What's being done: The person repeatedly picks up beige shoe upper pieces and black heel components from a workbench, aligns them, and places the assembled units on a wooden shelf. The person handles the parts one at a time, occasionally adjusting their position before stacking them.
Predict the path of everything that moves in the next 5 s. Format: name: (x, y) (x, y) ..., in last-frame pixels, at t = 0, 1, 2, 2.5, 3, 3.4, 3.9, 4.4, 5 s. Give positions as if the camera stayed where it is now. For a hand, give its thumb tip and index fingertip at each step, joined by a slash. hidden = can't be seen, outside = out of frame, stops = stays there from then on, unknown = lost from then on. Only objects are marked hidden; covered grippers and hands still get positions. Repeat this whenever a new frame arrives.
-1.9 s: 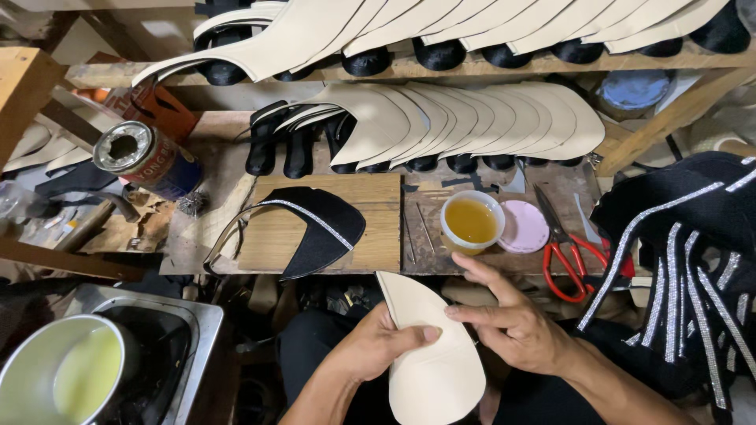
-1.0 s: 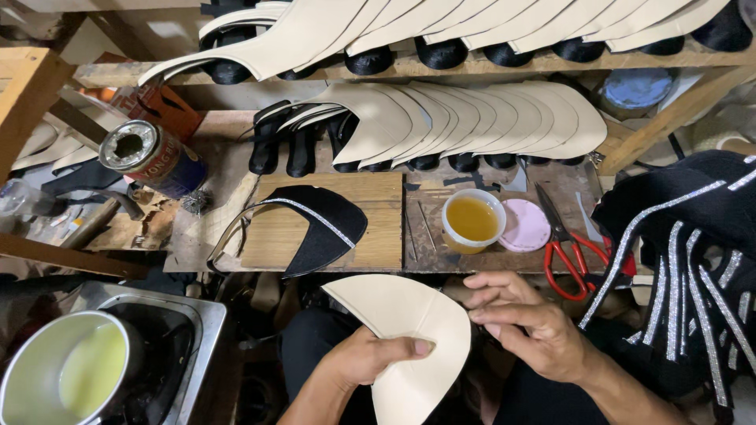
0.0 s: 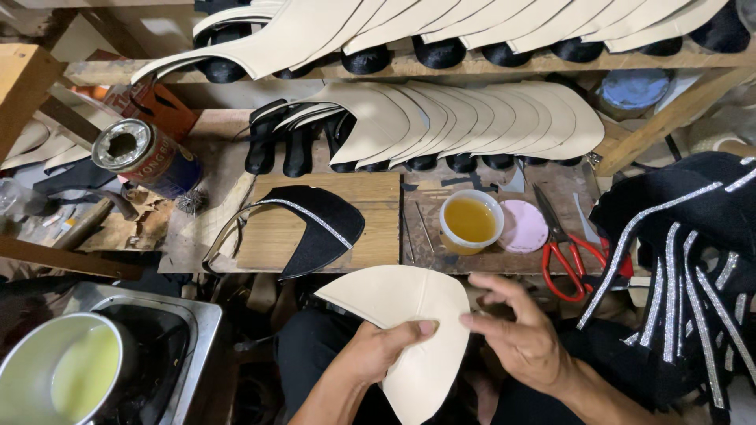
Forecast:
beige shoe upper: (413, 309) (380, 286) (388, 288) (375, 276) (385, 278) (395, 283) (297, 126) outside outside
left hand: (428, 327)/(440, 309) (401, 305)/(409, 286) (428, 328)/(441, 323) (411, 299)/(431, 302) (421, 308)/(440, 310) (428, 320)/(450, 317) (237, 177)/(246, 137) outside outside
right hand: (480, 326)/(463, 317) (452, 329)/(430, 304) (471, 329)/(450, 312) (462, 335)/(442, 335) (470, 320)/(451, 317) (484, 306)/(469, 304) (526, 337)/(509, 316) (530, 349)/(511, 324) (520, 331)/(500, 312)

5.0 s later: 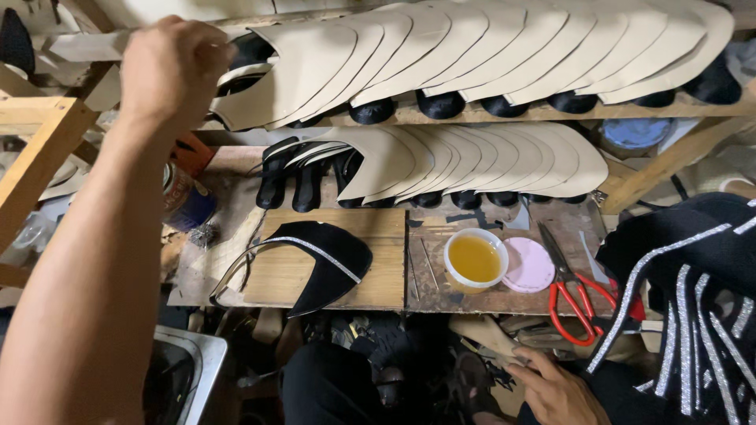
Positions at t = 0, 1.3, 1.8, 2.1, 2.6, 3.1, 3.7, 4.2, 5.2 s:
beige shoe upper: (305, 65) (248, 109) (269, 103) (280, 105) (315, 90) (315, 90) (286, 91) (291, 93) (262, 83)
large stack of beige shoe uppers: (390, 53) (390, 53) (390, 53) (390, 53) (390, 53) (390, 53) (370, 72) (360, 70) (315, 54)
left hand: (221, 45)/(227, 41) (157, 171)/(155, 163) (159, 162)/(153, 157) (260, 147)/(231, 127) (316, 161)/(274, 93) (301, 168)/(279, 76) (266, 153)/(253, 92) (269, 153)/(255, 97) (226, 124)/(229, 91)
right hand: (531, 386)/(509, 364) (506, 409)/(489, 389) (511, 407)/(493, 387) (504, 411)/(481, 385) (513, 379)/(505, 360) (591, 129)/(604, 80) (417, 150)/(373, 114) (369, 126)/(333, 97) (315, 74)/(265, 44)

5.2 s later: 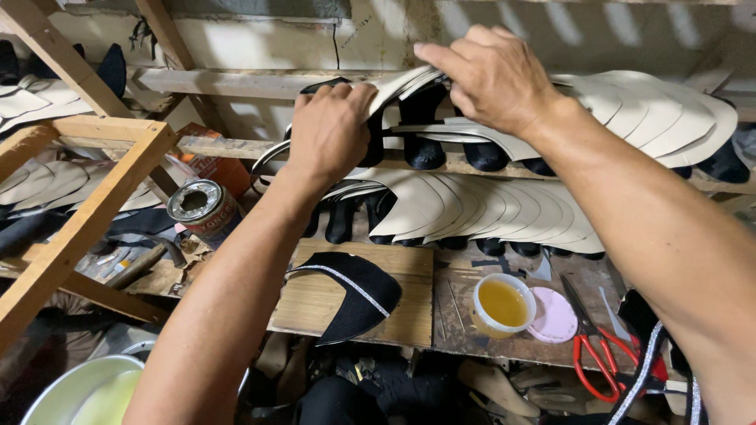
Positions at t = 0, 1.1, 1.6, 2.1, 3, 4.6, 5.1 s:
beige shoe upper: (384, 94) (325, 204) (336, 277) stops
large stack of beige shoe uppers: (408, 83) (348, 197) (376, 266) (386, 274) stops
small stack of beige shoe uppers: (632, 112) (632, 112) (632, 112) (601, 98) (628, 92) (676, 100) (568, 84)
beige shoe upper: hidden (552, 134) (552, 134) (551, 92) (532, 122) (608, 75) (514, 39)
left hand: (355, 125)/(368, 94) (252, 271)/(265, 250) (302, 347)/(307, 286) (335, 368)/(338, 335) (377, 375)/(385, 358) (605, 101)/(618, 62) (539, 67)/(534, 28)
right hand: (456, 83)/(423, 49) (363, 248)/(325, 224) (373, 310)/(361, 277) (506, 158)/(485, 110) (524, 110)/(523, 57) unknown

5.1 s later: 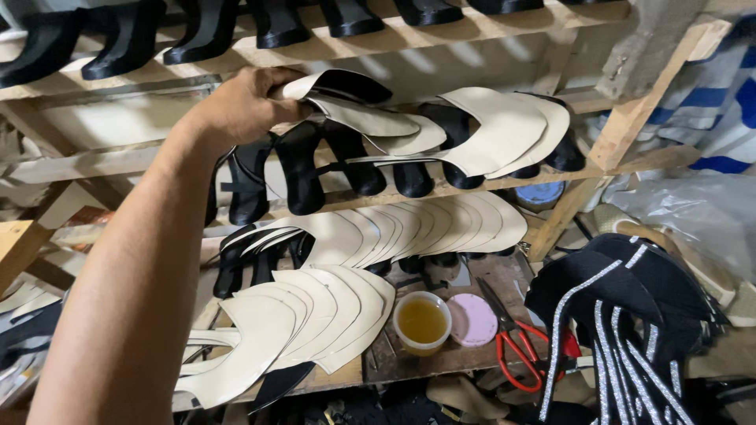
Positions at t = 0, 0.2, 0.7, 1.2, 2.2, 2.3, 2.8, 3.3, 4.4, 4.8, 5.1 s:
small stack of beige shoe uppers: (372, 118) (349, 138) (267, 167) stops
beige shoe upper: (321, 85) (298, 119) (226, 155) (221, 173) stops
beige shoe upper: (502, 130) (502, 130) (502, 130) (502, 130) (481, 202) (514, 239) (429, 347) (322, 377) (240, 421) (235, 407) (246, 395)
left hand: (306, 117)/(302, 81) (277, 145)/(283, 101) (188, 233)/(196, 178) (227, 297)/(225, 235) outside/(263, 380) outside/(244, 377) outside outside outside outside outside/(324, 416)

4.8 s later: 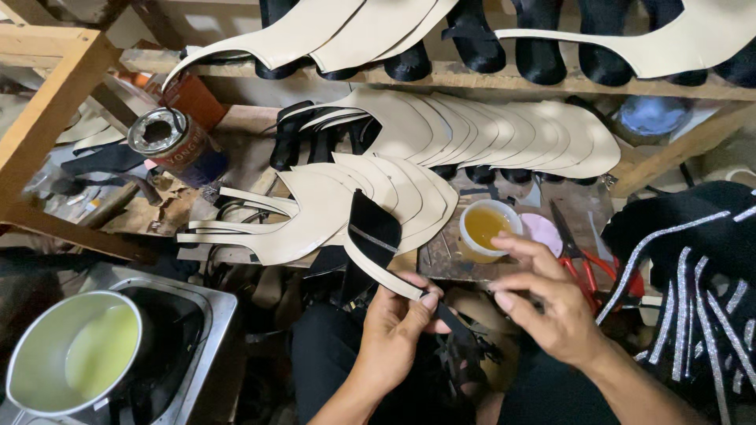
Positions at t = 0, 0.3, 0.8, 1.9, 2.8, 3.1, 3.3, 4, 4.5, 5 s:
beige shoe upper: (369, 242) (376, 236) (371, 243) (424, 248) (431, 213) (418, 233) (427, 235) outside outside outside
left hand: (430, 297)/(425, 282) (444, 286)/(440, 273) (440, 287)/(433, 273) (434, 369)/(460, 349) (385, 283)/(391, 240) (402, 263)/(404, 245) (411, 258)/(414, 252) (471, 30)/(489, 3) (473, 16)/outside (463, 18)/(470, 19)
right hand: (502, 301)/(496, 290) (497, 335)/(479, 316) (497, 328)/(481, 316) (430, 244)/(431, 188) (474, 249)/(475, 186) (451, 273)/(465, 198) (463, 246)/(480, 170) outside outside (522, 142)/(514, 120)

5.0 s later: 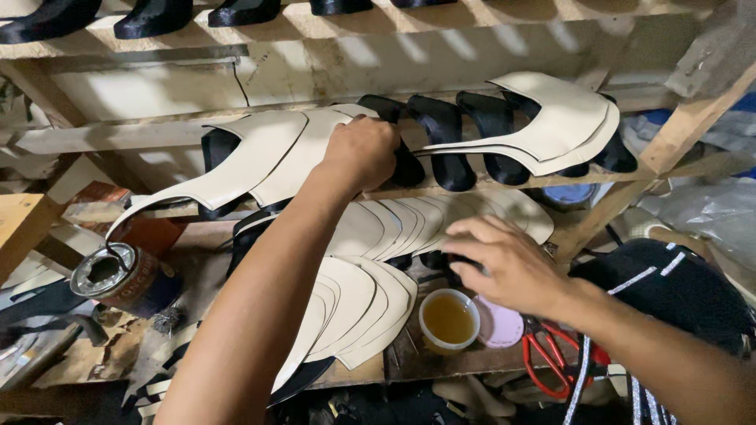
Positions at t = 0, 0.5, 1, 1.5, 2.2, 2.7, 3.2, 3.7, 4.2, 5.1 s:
beige shoe upper: (260, 148) (260, 148) (260, 148) (260, 148) (260, 148) (260, 148) (260, 148) (254, 153) (230, 246) (246, 395)
beige shoe upper: (558, 116) (569, 120) (571, 120) (570, 120) (570, 118) (567, 116) (575, 122) stops
left hand: (382, 155)/(390, 153) (389, 153)/(393, 146) (386, 152)/(389, 144) (393, 152)/(407, 148) (399, 155)/(408, 146) (395, 157)/(402, 148) (290, 148)/(287, 144) (224, 198)/(215, 169) (291, 320)/(283, 288) outside
right hand: (459, 267)/(448, 245) (443, 353)/(446, 307) (443, 363)/(448, 317) (442, 373)/(446, 328) (422, 250)/(422, 199) (392, 225)/(387, 186) (460, 332)/(445, 302) (497, 365)/(480, 333) (447, 424)/(454, 350) outside/(445, 385)

